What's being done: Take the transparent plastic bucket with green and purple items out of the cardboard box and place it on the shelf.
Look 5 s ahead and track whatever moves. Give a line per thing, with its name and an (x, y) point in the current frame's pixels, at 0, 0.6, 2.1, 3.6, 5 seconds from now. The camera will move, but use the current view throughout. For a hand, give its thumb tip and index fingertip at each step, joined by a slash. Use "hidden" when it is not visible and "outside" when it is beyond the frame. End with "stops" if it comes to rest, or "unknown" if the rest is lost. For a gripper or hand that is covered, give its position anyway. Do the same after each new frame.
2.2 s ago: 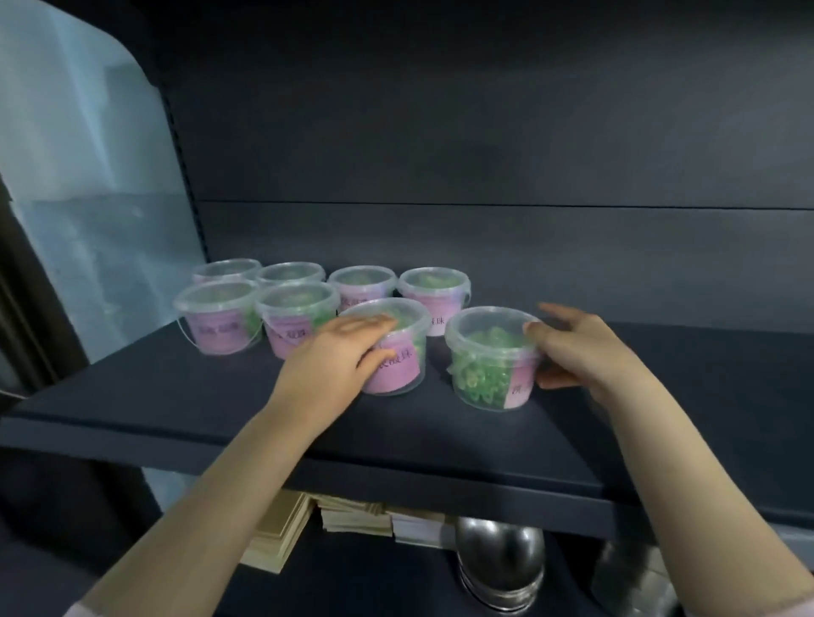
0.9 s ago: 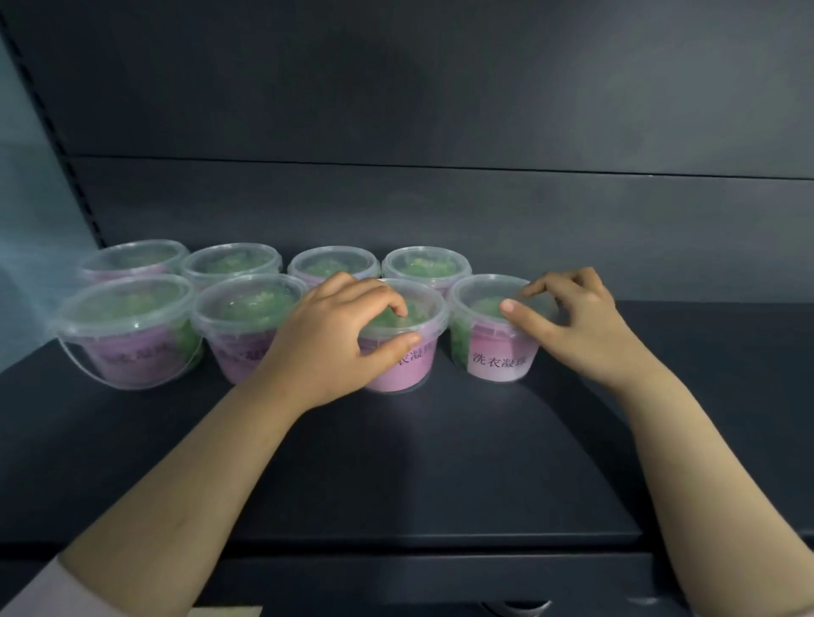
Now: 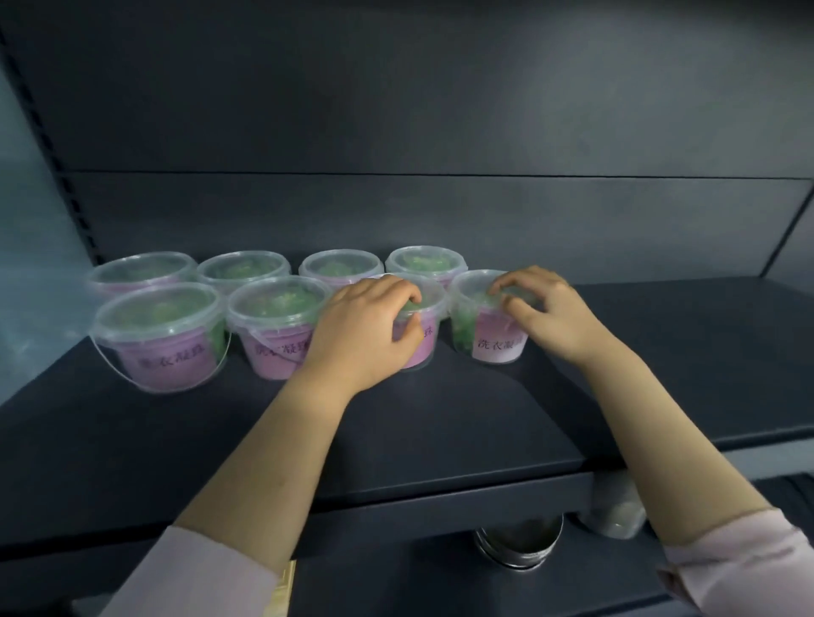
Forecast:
left hand: (414, 315)/(412, 304) (626, 358)/(622, 328) outside outside outside
right hand: (504, 301)/(486, 297) outside outside outside outside/(792, 372)

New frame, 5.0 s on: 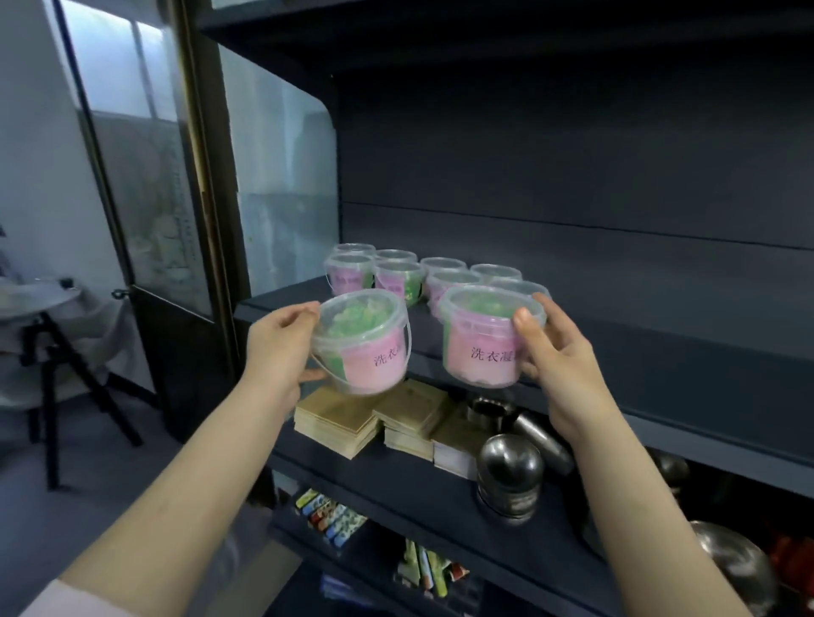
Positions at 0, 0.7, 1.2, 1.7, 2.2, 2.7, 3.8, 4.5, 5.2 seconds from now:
clear bucket of green pods, pink label: (362, 341) (288, 280) (281, 269) (278, 268) (283, 270) (280, 275) hidden hidden hidden
clear bucket of green pods, pink label: (487, 336) (341, 288) (328, 281) (323, 277) (324, 278) (324, 280) hidden hidden hidden
left hand: (310, 305)/(321, 299) (283, 256)/(285, 255) (287, 258)/(295, 261) (279, 270)/(292, 258) (285, 274)/(297, 260) (296, 256)/(302, 232) outside outside unknown
right hand: (516, 314)/(526, 286) (347, 274)/(377, 263) (340, 268)/(363, 261) (330, 274)/(363, 260) (335, 276)/(366, 264) (358, 265)/(373, 257) unknown

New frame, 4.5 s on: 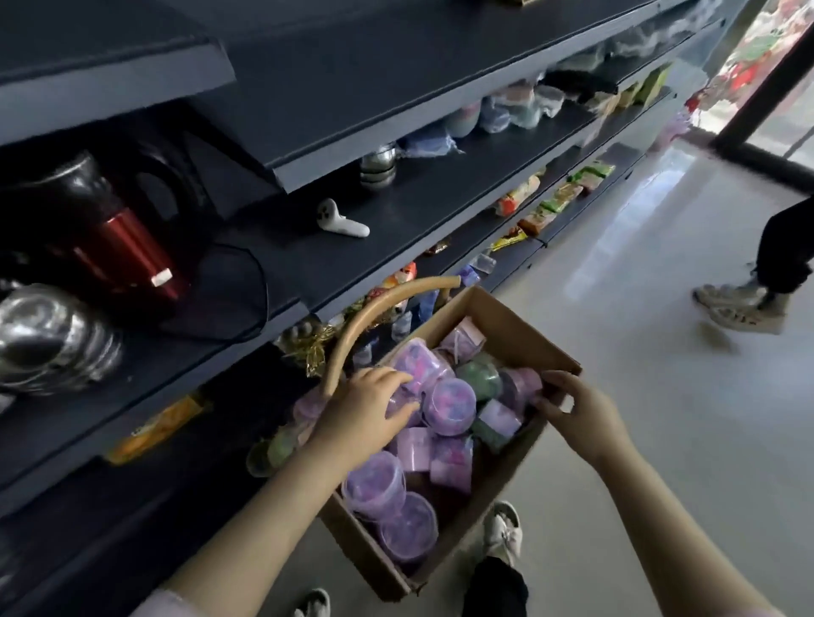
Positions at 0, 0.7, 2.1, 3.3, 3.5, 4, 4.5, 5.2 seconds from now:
clear bucket of green pods, pink label: (496, 425) (496, 425) (496, 425) (500, 425) (500, 422) (497, 422) (483, 417) (462, 408)
clear bucket of green pods, pink label: (480, 378) (480, 378) (480, 378) (483, 376) (484, 372) (486, 358) (506, 360) (498, 377)
left hand: (415, 399)/(413, 371) (517, 413)/(487, 401) (496, 418)/(478, 417) (493, 413)/(480, 418) (493, 410)/(479, 418) (487, 411)/(482, 415) (463, 399)/(463, 407) (461, 407)/(447, 403)
right hand: (538, 410)/(539, 381) (538, 359)/(533, 344) (491, 363)/(478, 355) (495, 378)/(491, 361) (495, 377)/(492, 360) (492, 348)/(497, 346) (507, 335)/(509, 352) (495, 350)/(502, 359)

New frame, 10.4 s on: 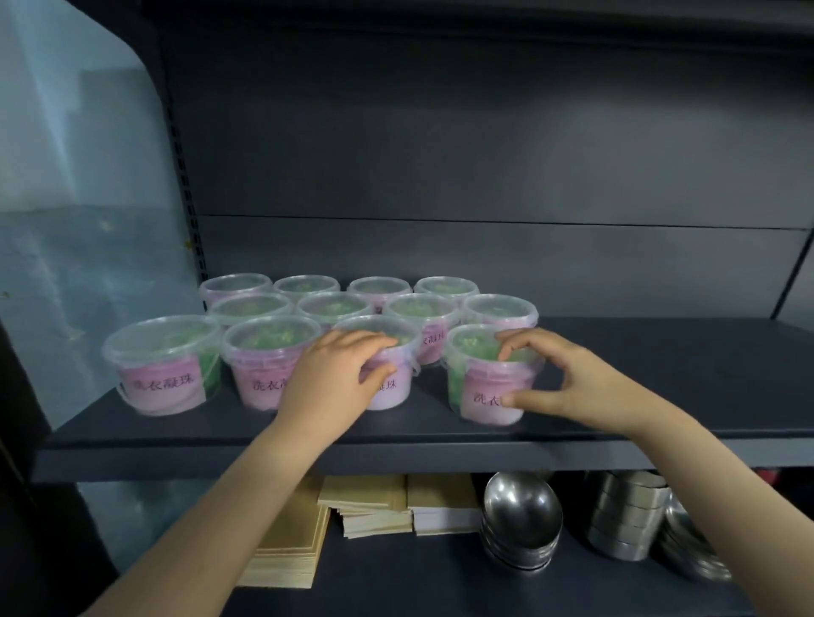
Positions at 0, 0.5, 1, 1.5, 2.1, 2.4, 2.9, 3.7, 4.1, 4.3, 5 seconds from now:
clear bucket of green pods, pink label: (491, 373) (475, 362) (473, 360) (466, 361) stops
left hand: (388, 366)/(392, 337) (402, 356)/(396, 339) (396, 348)/(400, 336) (592, 472)/(603, 446) outside outside outside outside outside outside outside
right hand: (504, 398)/(498, 361) (487, 369)/(484, 348) (491, 351)/(484, 325) outside unknown

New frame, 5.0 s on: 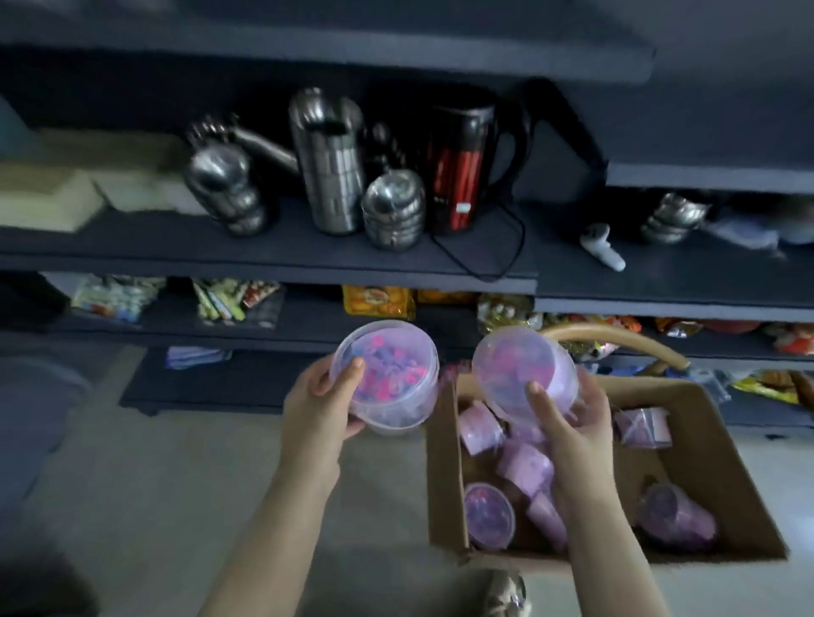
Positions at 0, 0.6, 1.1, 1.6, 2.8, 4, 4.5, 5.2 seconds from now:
clear bucket of purple and pink pods: (387, 374) outside outside outside outside outside outside outside
clear bucket of purple and pink pods: (524, 375) outside outside outside outside outside outside outside
left hand: (357, 358)/(352, 354) outside outside outside outside outside outside (272, 384)/(287, 357)
right hand: (530, 387)/(572, 362) (218, 67)/outside outside outside outside outside outside (428, 506)/(469, 480)

